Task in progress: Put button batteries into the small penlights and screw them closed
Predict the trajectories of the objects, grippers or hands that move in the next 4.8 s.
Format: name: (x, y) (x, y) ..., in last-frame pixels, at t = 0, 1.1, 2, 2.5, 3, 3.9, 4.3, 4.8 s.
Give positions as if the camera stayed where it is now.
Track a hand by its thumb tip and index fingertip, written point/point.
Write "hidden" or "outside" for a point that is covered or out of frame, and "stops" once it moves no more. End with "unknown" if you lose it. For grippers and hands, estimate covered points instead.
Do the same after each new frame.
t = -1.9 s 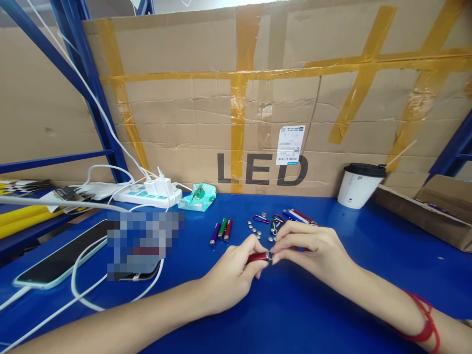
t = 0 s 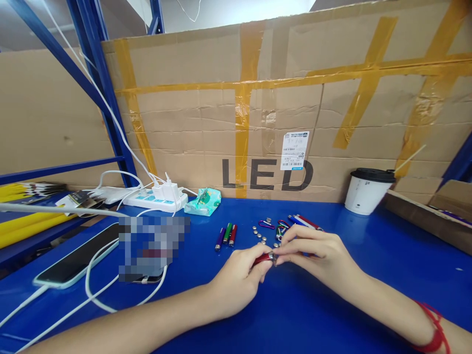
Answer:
left hand: (269, 260)/(274, 273) (268, 262)/(275, 272) (269, 267)/(275, 282) (268, 269)/(274, 275) (265, 265)/(275, 263) (264, 258)/(273, 258) (264, 260)/(274, 259) (266, 263)/(274, 263)
right hand: (280, 254)/(273, 255) (276, 255)/(273, 257) (276, 264)/(280, 267) (270, 266)/(279, 274) (268, 262)/(277, 271) (269, 255)/(272, 251) (270, 255)/(271, 252) (269, 257)/(276, 258)

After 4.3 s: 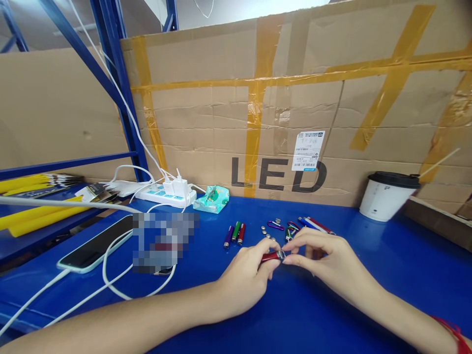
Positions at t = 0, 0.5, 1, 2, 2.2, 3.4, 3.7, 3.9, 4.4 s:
red penlight barrel: (270, 257) (272, 260) (271, 259) (273, 266) (273, 267) (272, 265) (272, 266) (272, 263) (269, 257)
silver penlight end cap: (281, 255) (284, 259) (283, 257) (285, 266) (284, 267) (284, 266) (283, 265) (283, 263) (280, 254)
left hand: (275, 261)/(285, 261) (277, 264)/(285, 264) (279, 262)/(286, 270) (277, 272)/(282, 271) (277, 272)/(279, 272) (277, 270)/(280, 272) (277, 269)/(284, 270) (276, 267)/(285, 267) (275, 260)/(284, 261)
right hand: (282, 256)/(282, 253) (281, 258)/(287, 259) (282, 258)/(286, 258) (280, 273)/(289, 275) (279, 273)/(288, 276) (281, 271)/(291, 277) (280, 270)/(292, 278) (278, 268)/(291, 276) (283, 257)/(282, 251)

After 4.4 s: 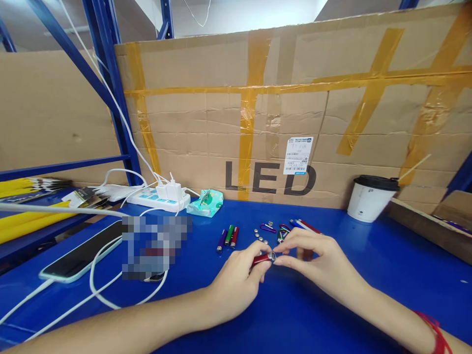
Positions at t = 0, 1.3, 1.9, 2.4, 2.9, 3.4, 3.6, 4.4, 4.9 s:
red penlight barrel: (260, 260) (267, 269) (265, 268) (262, 266) (260, 258) (267, 269) (265, 271) (260, 259) (264, 267)
silver penlight end cap: (271, 257) (276, 268) (275, 266) (273, 264) (271, 255) (276, 269) (274, 270) (271, 258) (277, 265)
left hand: (267, 263)/(275, 264) (270, 272)/(276, 284) (269, 272)/(276, 272) (268, 270)/(275, 270) (266, 260)/(272, 263) (271, 272)/(277, 285) (268, 276)/(277, 273) (267, 261)/(270, 260) (274, 269)/(269, 271)
right hand: (274, 259)/(273, 254) (272, 268)/(280, 274) (269, 264)/(287, 279) (269, 263)/(282, 275) (273, 258)/(271, 252) (271, 266)/(277, 269) (271, 268)/(277, 275) (277, 260)/(273, 253) (289, 260)/(282, 265)

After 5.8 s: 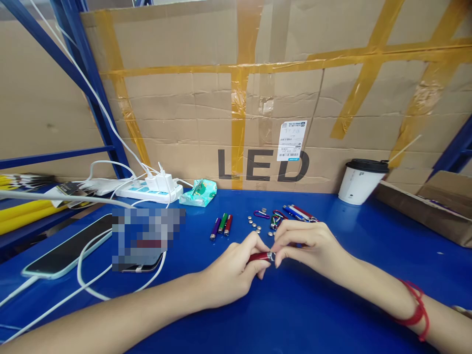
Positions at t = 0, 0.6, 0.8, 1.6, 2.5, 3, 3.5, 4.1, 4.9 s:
red penlight barrel: (258, 257) (258, 257) (260, 260) (255, 249) (247, 238) (251, 239) (255, 243) (259, 254) (257, 251)
silver penlight end cap: (271, 256) (271, 255) (271, 259) (266, 246) (285, 236) (285, 236) hidden hidden hidden
silver penlight end cap: hidden hidden hidden hidden (282, 226) (273, 221) (267, 238) (269, 251) (269, 249)
left hand: (267, 260)/(269, 261) (267, 260)/(269, 259) (266, 262)/(269, 261) (262, 252)/(266, 253) (261, 233)/(269, 235) (262, 235)/(267, 240) (265, 243)/(267, 255) (265, 255)/(268, 266) (263, 254)/(274, 253)
right hand: (273, 256)/(275, 258) (275, 255)/(272, 259) (269, 259)/(273, 263) (264, 244)/(271, 254) (285, 220)/(282, 220) (276, 221)/(275, 224) (268, 238)/(267, 240) (269, 250)/(273, 257) (263, 258)/(275, 263)

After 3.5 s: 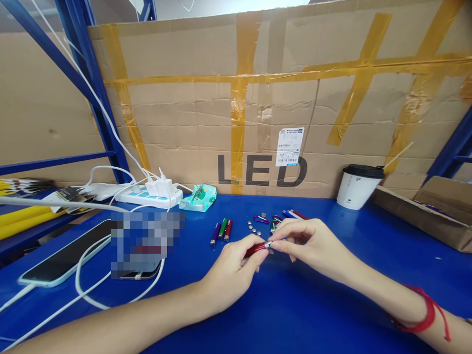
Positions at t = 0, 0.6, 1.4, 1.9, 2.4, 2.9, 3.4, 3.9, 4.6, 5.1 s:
red penlight barrel: (255, 249) (259, 260) (258, 257) (253, 250) (256, 252) (259, 259) (261, 265) (261, 263) stops
silver penlight end cap: (268, 244) (270, 257) (269, 255) (266, 246) (268, 250) (270, 258) (271, 264) (270, 261) stops
left hand: (265, 248)/(268, 261) (266, 261)/(269, 272) (263, 260)/(274, 259) (259, 250)/(268, 248) (261, 254)/(271, 257) (263, 260)/(273, 268) (263, 267)/(272, 275) (264, 266)/(275, 275) (263, 265)/(270, 274) (264, 264)/(268, 276)
right hand: (268, 243)/(267, 246) (269, 256)/(274, 263) (263, 264)/(275, 269) (271, 250)/(268, 241) (275, 248)/(268, 248) (267, 257)/(274, 259) (264, 263)/(272, 265) (265, 268)/(275, 271) (263, 263)/(274, 266) (263, 261)/(276, 267)

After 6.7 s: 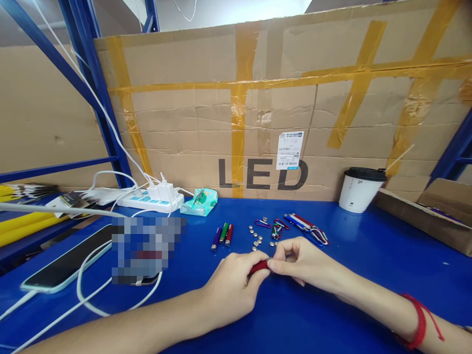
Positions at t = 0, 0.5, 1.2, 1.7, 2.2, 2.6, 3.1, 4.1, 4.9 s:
silver penlight end cap: (268, 262) (269, 262) (268, 262) (269, 262) (268, 263) (267, 263) (265, 258) (264, 253) (266, 258)
left hand: (265, 269)/(271, 277) (266, 269)/(272, 277) (266, 268)/(272, 276) (266, 269)/(271, 277) (267, 269)/(271, 278) (267, 267)/(268, 276) (265, 261)/(261, 275) (264, 255)/(262, 275) (266, 263)/(264, 278)
right hand: (263, 269)/(280, 270) (263, 269)/(280, 270) (263, 271)/(280, 270) (263, 271)/(280, 269) (263, 271)/(280, 270) (263, 272)/(279, 271) (259, 258)/(266, 263) (265, 253)/(258, 251) (265, 260)/(261, 258)

